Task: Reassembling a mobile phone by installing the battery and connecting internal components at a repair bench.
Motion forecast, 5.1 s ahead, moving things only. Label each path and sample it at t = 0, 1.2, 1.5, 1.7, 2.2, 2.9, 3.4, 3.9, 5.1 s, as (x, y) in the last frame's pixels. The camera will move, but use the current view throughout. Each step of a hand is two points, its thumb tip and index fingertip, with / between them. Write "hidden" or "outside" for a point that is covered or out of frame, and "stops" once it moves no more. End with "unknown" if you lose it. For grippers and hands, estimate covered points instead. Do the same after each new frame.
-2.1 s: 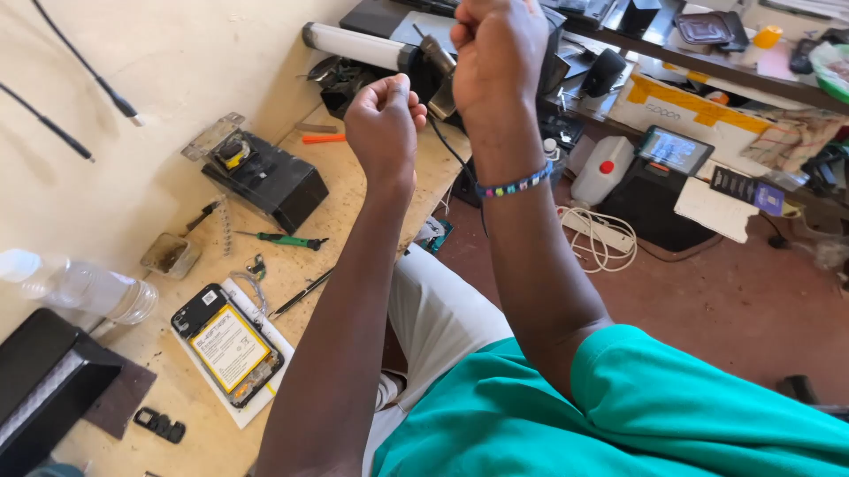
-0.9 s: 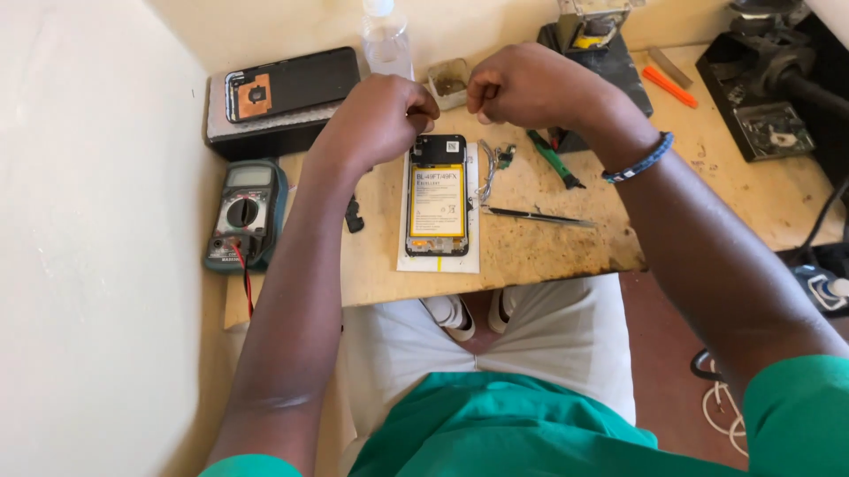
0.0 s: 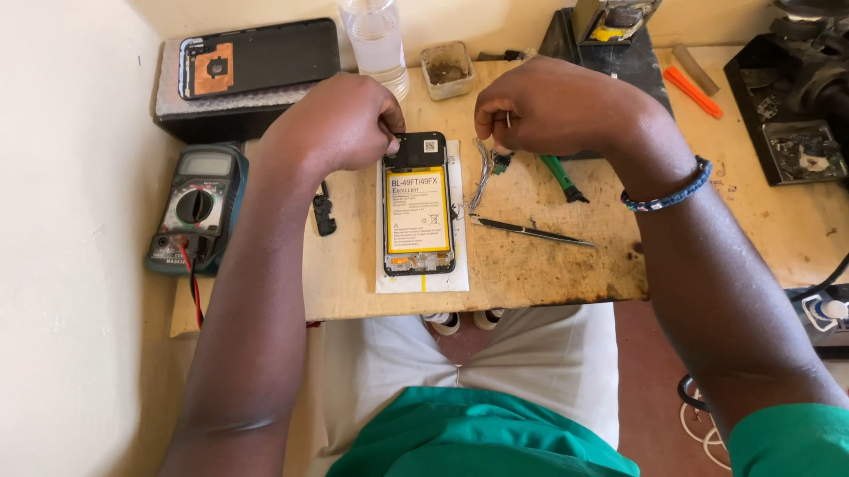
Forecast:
opened phone with yellow-edged battery: (417, 204) (407, 204) (406, 201) (405, 200) (403, 198) (405, 186) (405, 190) (405, 194) (408, 177)
white card with yellow print: (424, 281) (424, 281) (424, 281) (424, 281) (424, 281) (424, 281) (424, 281) (421, 265) (450, 239)
small green circuit board with wire: (500, 162) (500, 162) (500, 162) (500, 162) (500, 162) (500, 162) (503, 160) (486, 122) (473, 205)
left hand: (389, 148)/(399, 141) (378, 140)/(402, 137) (371, 140)/(402, 141) (376, 136)/(401, 144) (373, 120)/(407, 127) (399, 136)/(393, 148) (405, 131)/(396, 135) (392, 254)/(455, 166) (419, 183)/(436, 191)
right hand: (504, 130)/(490, 139) (482, 133)/(468, 142) (476, 125)/(464, 130) (452, 139)/(448, 130) (472, 131)/(448, 124) (536, 145)/(548, 164) (509, 156)/(531, 140) (487, 139)/(501, 126) (493, 197)/(462, 190)

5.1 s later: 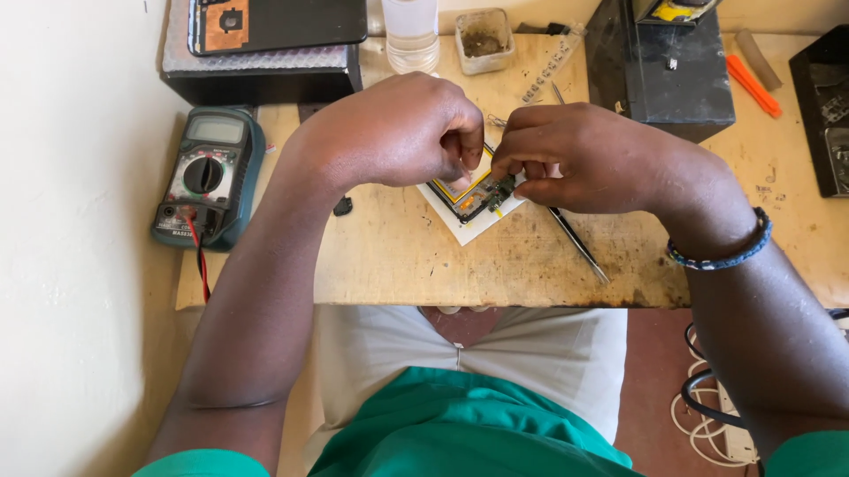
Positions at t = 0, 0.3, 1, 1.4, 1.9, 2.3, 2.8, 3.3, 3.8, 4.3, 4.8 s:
opened phone with yellow-edged battery: (452, 170) (460, 190) (461, 196) (463, 195) (465, 196) (465, 197) (467, 192) (465, 192) (465, 190) (465, 190) (483, 156)
left hand: (445, 166)/(463, 176) (468, 180)/(477, 179) (476, 185)/(478, 180) (472, 176)/(475, 179) (472, 170)/(470, 178) (474, 191)/(479, 184) (480, 171)/(463, 178) (480, 165)/(475, 178) (480, 184)/(474, 188) (474, 180)/(482, 187) (474, 194)/(487, 204)
right hand: (524, 186)/(491, 176) (522, 183)/(499, 180) (509, 192)/(507, 174) (512, 187)/(513, 177) (504, 181)/(515, 173) (510, 170)/(511, 169) (511, 168)/(516, 171) (515, 172)/(502, 178) (518, 174)/(499, 176) stops

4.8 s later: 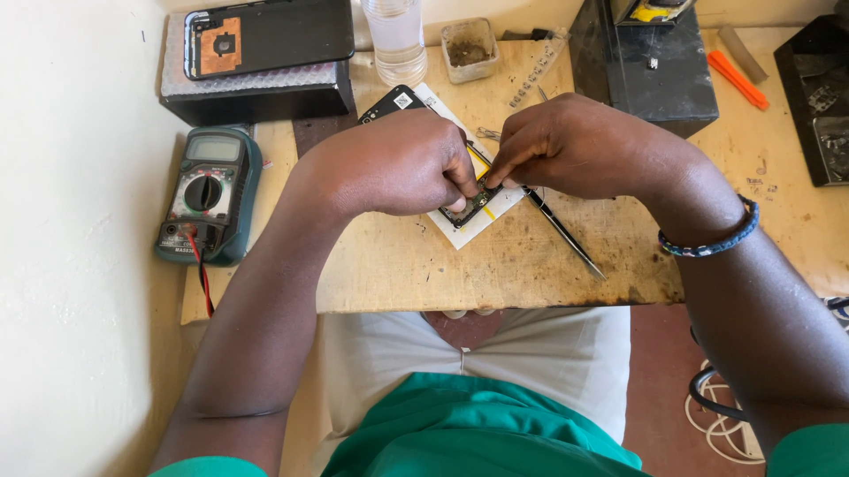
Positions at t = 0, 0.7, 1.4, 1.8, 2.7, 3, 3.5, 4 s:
opened phone with yellow-edged battery: (470, 162) (457, 148) (452, 145) (453, 147) (452, 145) (453, 142) (429, 158) (455, 126)
small green circuit board with wire: (478, 199) (485, 192) (493, 185) (491, 187) (487, 190) (490, 187) (477, 198) (517, 106)
left hand: (463, 199)/(475, 208) (466, 206)/(484, 208) (460, 210)/(489, 203) (459, 212)/(482, 203) (462, 212)/(486, 207) (460, 206)/(486, 204) (472, 85)/(469, 107) (485, 119)/(498, 82)
right hand: (505, 176)/(482, 179) (514, 180)/(484, 186) (505, 170)/(485, 172) (505, 169)/(488, 174) (516, 183)/(493, 191) (511, 179)/(492, 187) (447, 229)/(471, 157) (510, 166)/(505, 89)

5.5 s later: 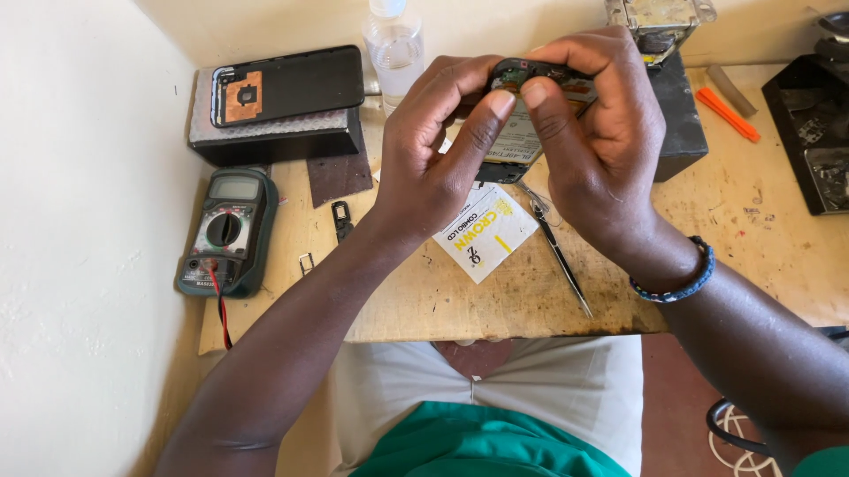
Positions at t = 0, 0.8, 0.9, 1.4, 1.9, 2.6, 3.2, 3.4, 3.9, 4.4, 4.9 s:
opened phone with yellow-edged battery: (515, 129) (511, 129) (513, 130) (514, 130) (513, 132) (508, 138) (509, 139) (503, 140) (496, 149) (543, 119) (491, 161)
white card with yellow print: (478, 228) (478, 228) (478, 228) (478, 228) (478, 228) (478, 228) (478, 228) (478, 228) (478, 228) (442, 260) (451, 258)
small green circuit board with wire: (515, 78) (509, 90) (508, 91) (508, 98) (506, 102) (506, 93) (507, 93) (503, 90) (515, 77) (586, 38) (538, 97)
left hand: (503, 101)/(514, 66) (504, 105)/(511, 75) (505, 106)/(511, 78) (503, 110)/(514, 79) (502, 110)/(510, 83) (501, 104)/(508, 84) (501, 105)/(511, 84) (493, 98)/(504, 84) (495, 86)/(512, 65) (430, 257)/(441, 215) (392, 158)/(421, 163)
right hand: (537, 78)/(540, 59) (540, 102)/(538, 69) (541, 107)/(540, 71) (539, 111)/(538, 75) (535, 116)/(535, 81) (531, 111)/(534, 78) (530, 114)/(530, 78) (531, 116)/(524, 75) (530, 83)/(525, 59) (605, 44)/(618, 90) (551, 111)/(532, 86)

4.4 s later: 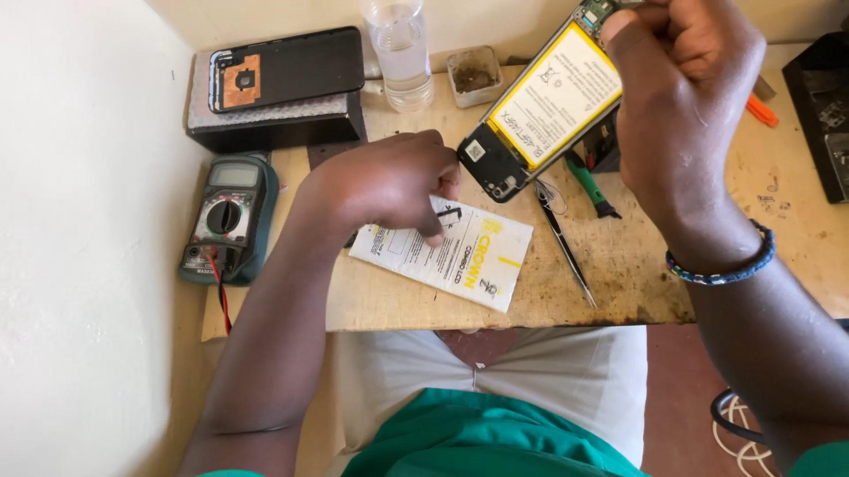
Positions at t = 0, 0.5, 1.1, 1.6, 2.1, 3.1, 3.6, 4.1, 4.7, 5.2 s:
opened phone with yellow-edged battery: (549, 102) (495, 146) (455, 199) (459, 197) (466, 195) (467, 194) (459, 197) (459, 200) (459, 200) (469, 222)
white card with yellow print: (443, 249) (471, 243) stops
small green circuit board with wire: (596, 15) (545, 79) (521, 192) (528, 192) (532, 172) (534, 178) (522, 170) (522, 179) (522, 179) (532, 190)
black plastic speaker cover: (350, 240) (350, 240) (350, 240) (350, 240) (350, 240) (350, 240) (350, 240) (325, 240) (498, 143) (517, 195)
left hand: (431, 246)/(443, 202) (393, 145)/(423, 150) (400, 155)/(437, 164) (369, 153)/(418, 163) (382, 151)/(407, 161) (372, 160)/(375, 167) (323, 181)/(350, 199) (344, 233)/(328, 219) (499, 151)/(493, 143) (515, 212)/(509, 201)
right hand: (616, 20)/(629, 70) (557, 93)/(538, 67) (506, 166)/(511, 179) (515, 167)/(521, 179) (500, 219)/(511, 170) (520, 229)/(502, 159) (487, 231)/(486, 153) (470, 153)/(471, 136) (540, 152)/(520, 158) (547, 165)/(548, 172)

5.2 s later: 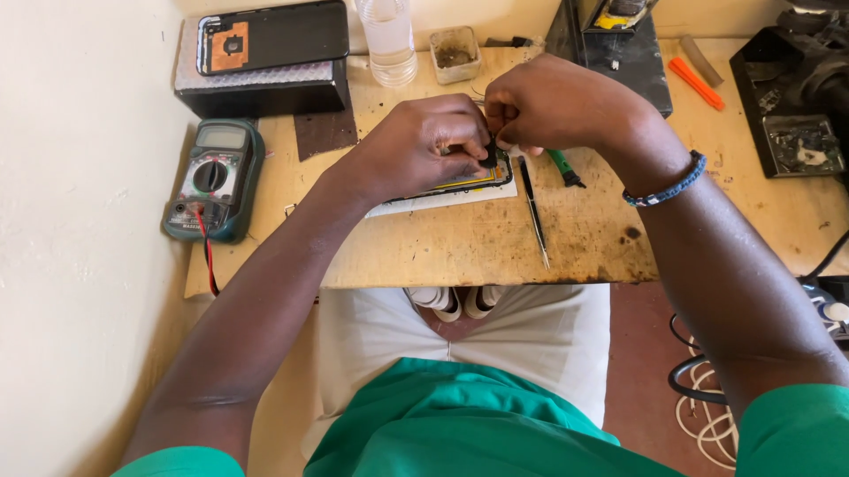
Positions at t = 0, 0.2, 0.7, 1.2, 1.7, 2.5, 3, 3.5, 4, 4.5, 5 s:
opened phone with yellow-edged battery: (444, 184) (451, 183) (462, 153) (465, 156) (469, 158) (468, 157) (469, 171) (471, 156) (442, 118) (443, 134) (456, 149)
black plastic speaker cover: (488, 154) (495, 162) (490, 152) (498, 157) (502, 158) (503, 161) (501, 154) (498, 151) (473, 83) (451, 55) (468, 75)
left hand: (486, 171)/(481, 160) (486, 178)/(490, 165) (505, 185)/(485, 125) (507, 191)/(489, 136) (512, 193)/(498, 140) (508, 190)/(487, 149) (488, 157)/(493, 159) (499, 197)/(491, 134) (496, 131)/(459, 44) (448, 50)/(474, 91) (468, 66)/(486, 100)
right hand: (516, 131)/(518, 137) (516, 125)/(510, 143) (514, 114)/(507, 143) (526, 117)/(515, 146) (527, 109)/(511, 129) (514, 129)/(514, 146) (502, 173)/(507, 142) (507, 173)/(496, 113) (475, 111)/(460, 68) (478, 65)/(482, 41) (570, 120)/(560, 130)

